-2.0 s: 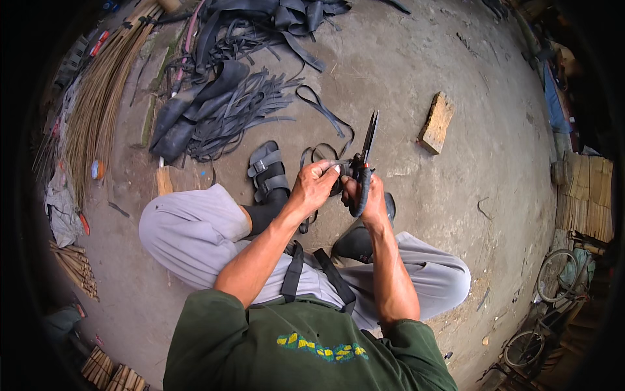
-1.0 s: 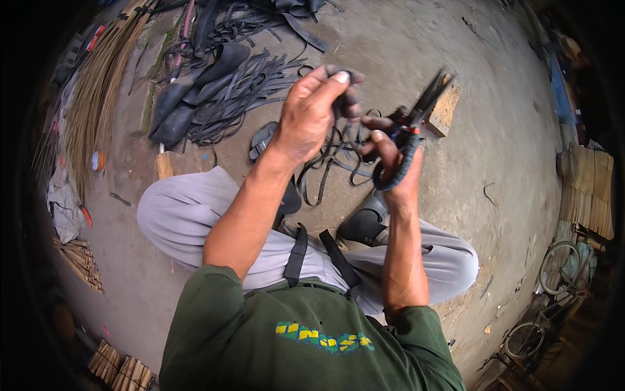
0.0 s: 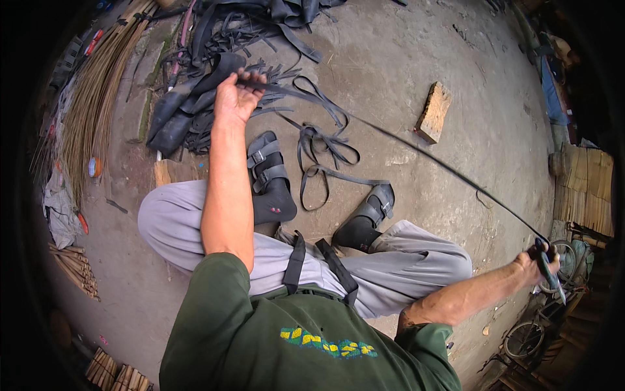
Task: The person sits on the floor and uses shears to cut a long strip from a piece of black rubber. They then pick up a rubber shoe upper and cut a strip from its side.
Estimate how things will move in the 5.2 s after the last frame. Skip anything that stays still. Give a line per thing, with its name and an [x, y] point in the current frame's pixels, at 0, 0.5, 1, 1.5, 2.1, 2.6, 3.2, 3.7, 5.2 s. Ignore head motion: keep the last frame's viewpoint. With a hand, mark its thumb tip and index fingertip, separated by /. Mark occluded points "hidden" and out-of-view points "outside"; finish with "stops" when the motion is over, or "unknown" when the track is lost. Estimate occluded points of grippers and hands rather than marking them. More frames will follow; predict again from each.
large shears with wrapped handles: [545, 266] [399, 148] [451, 178] [429, 170] [395, 168] [373, 172] [378, 152] [434, 153] [402, 160]
long black rubber strip: [376, 129] [340, 151] [344, 156] [328, 169] [345, 154] [336, 150] [341, 151] [332, 156] [334, 153]
left hand: [232, 74]/[243, 71] [365, 151]/[375, 154] [264, 122]/[274, 121] [307, 139]/[314, 138] [341, 155]/[346, 164] [335, 154]/[350, 152] [344, 164]/[342, 170] [307, 89]/[312, 101] [303, 120]/[293, 123]
right hand: [558, 254]/[556, 248] [374, 153]/[369, 162] [430, 182]/[431, 191] [408, 179]/[410, 182] [374, 172]/[370, 175] [350, 174]/[341, 179] [357, 162]/[358, 165] [413, 155]/[418, 152] [389, 170]/[394, 173]

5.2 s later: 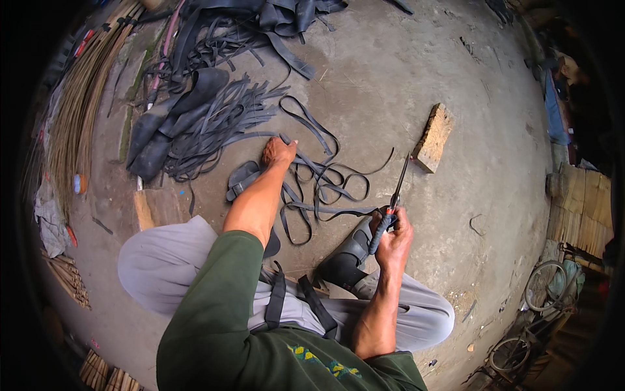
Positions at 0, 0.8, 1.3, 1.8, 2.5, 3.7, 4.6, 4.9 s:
large shears with wrapped handles: [393, 206] [392, 182] [423, 180] [527, 216] [475, 183] [311, 174] [350, 177] [393, 172]
long black rubber strip: [322, 181] [339, 186] [354, 204] [393, 111] [231, 190] [207, 253] stops
shorter black rubber strip: [311, 122] [311, 122] [311, 122] [311, 122] [311, 122] [318, 132] [224, 182] [185, 195]
left hand: [290, 143]/[280, 145] [353, 180]/[356, 177] [376, 193]/[367, 199] [236, 83]/[241, 79] [58, 199]/[59, 193] [215, 227]/[213, 221] [83, 152]/[91, 140] [45, 200]/[47, 188]
right hand: [377, 216]/[383, 220] [366, 189]/[372, 195] [391, 182]/[391, 185] [543, 209]/[539, 211] [481, 169]/[480, 172] [305, 186]/[315, 180] [338, 191]/[343, 187] [383, 179]/[384, 177]

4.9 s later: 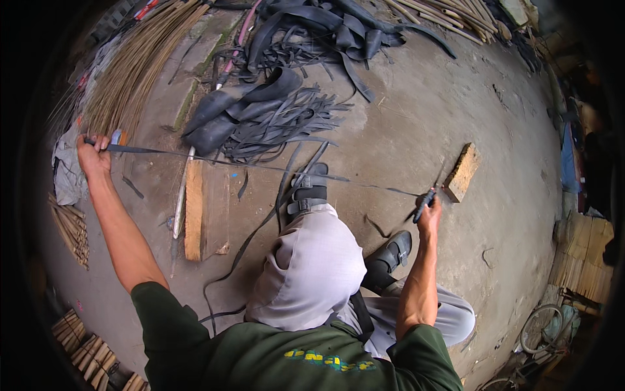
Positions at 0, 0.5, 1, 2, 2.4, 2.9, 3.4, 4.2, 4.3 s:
large shears with wrapped handles: [430, 195] [439, 172] [402, 114] [340, 176] [361, 204] [371, 209] [383, 196] [490, 206] [476, 208]
shorter black rubber strip: [269, 168] [248, 181] [250, 206] [277, 183] stops
wide black rubber piece: [237, 108] [237, 108] [237, 108] [237, 108] [237, 108] [238, 117] [182, 42] [463, 166] [456, 171]
left hand: [82, 135]/[90, 124] [67, 165]/[73, 155] [102, 254]/[109, 255] [194, 282]/[196, 289] [221, 221]/[211, 219] [293, 110]/[280, 98] outside [481, 153]/[475, 151] [470, 155]/[468, 152]
right hand: [420, 199]/[421, 198] [424, 173]/[426, 177] [386, 125]/[394, 126] [324, 189]/[333, 181] [344, 213]/[350, 215] [354, 216]/[358, 219] [365, 201]/[366, 203] [471, 198]/[470, 183] [456, 201]/[456, 189]

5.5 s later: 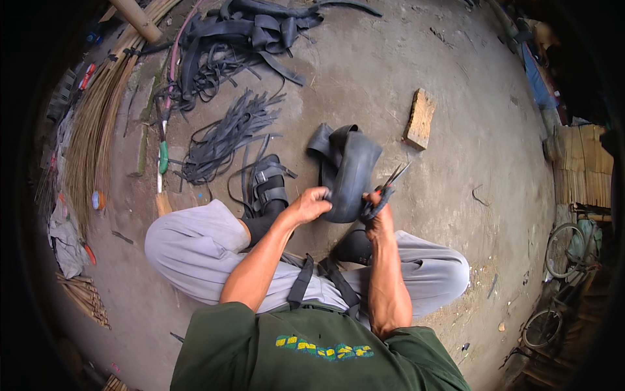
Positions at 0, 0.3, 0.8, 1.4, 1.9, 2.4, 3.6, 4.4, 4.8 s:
large shears with wrapped handles: [386, 189] [386, 197] [377, 193] [417, 117] [366, 192] [379, 181] [390, 161] [338, 199] [338, 200]
wide black rubber piece: [349, 171] [341, 187] [340, 173] [354, 131] [330, 181] [334, 170] [322, 144] [317, 153] [316, 153]
left hand: [332, 208]/[337, 206] [333, 219]/[339, 225] [321, 127]/[329, 131] [354, 107]/[364, 107] [321, 210]/[311, 211] [326, 176]/[321, 170] [320, 157]/[323, 140] [323, 162]/[326, 151] [321, 163]/[326, 152]
right hand: [369, 190]/[370, 193] [367, 200]/[368, 201] [354, 208]/[357, 206] [392, 121]/[397, 121] [347, 203]/[351, 203] [359, 187]/[364, 189] [366, 171]/[371, 178] [329, 209]/[336, 225] [330, 210]/[336, 226]

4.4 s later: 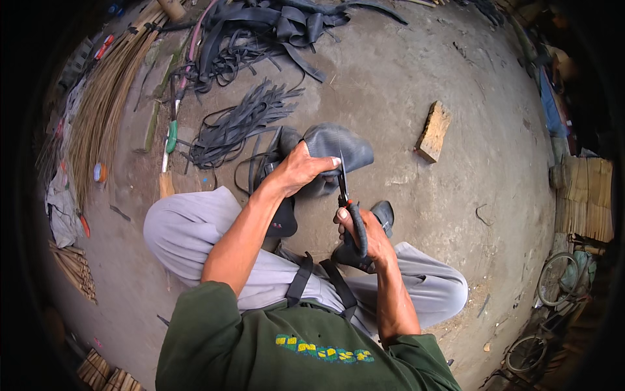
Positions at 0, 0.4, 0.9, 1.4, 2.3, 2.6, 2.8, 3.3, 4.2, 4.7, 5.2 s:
wide black rubber piece: [334, 152] [334, 152] [328, 162] [325, 170] [333, 156] [315, 142] [320, 143] [336, 155] stops
left hand: [338, 161]/[342, 151] [336, 162]/[342, 152] [308, 147]/[294, 162] [315, 153]/[302, 172] [328, 157]/[334, 153] [303, 126]/[310, 117] [312, 138]/[315, 122] [332, 165]/[338, 145] [343, 166]/[350, 154] stops

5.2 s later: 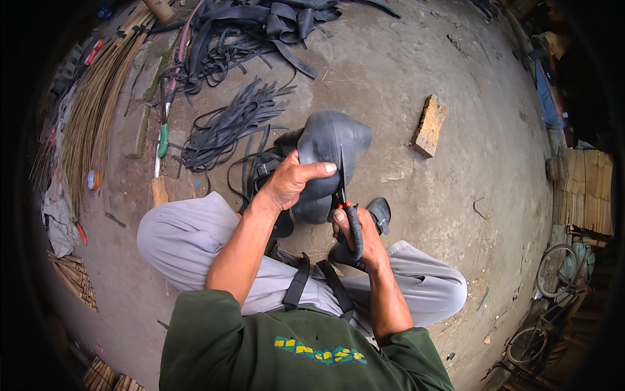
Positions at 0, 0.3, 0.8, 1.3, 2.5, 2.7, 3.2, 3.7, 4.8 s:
left hand: [333, 169]/[340, 155] [326, 161]/[334, 147] [330, 174]/[337, 152] [330, 166]/[337, 153] [335, 178]/[340, 161] [340, 187]/[346, 171] [334, 174]/[339, 160] [341, 187]/[346, 177] [331, 170]/[341, 157]

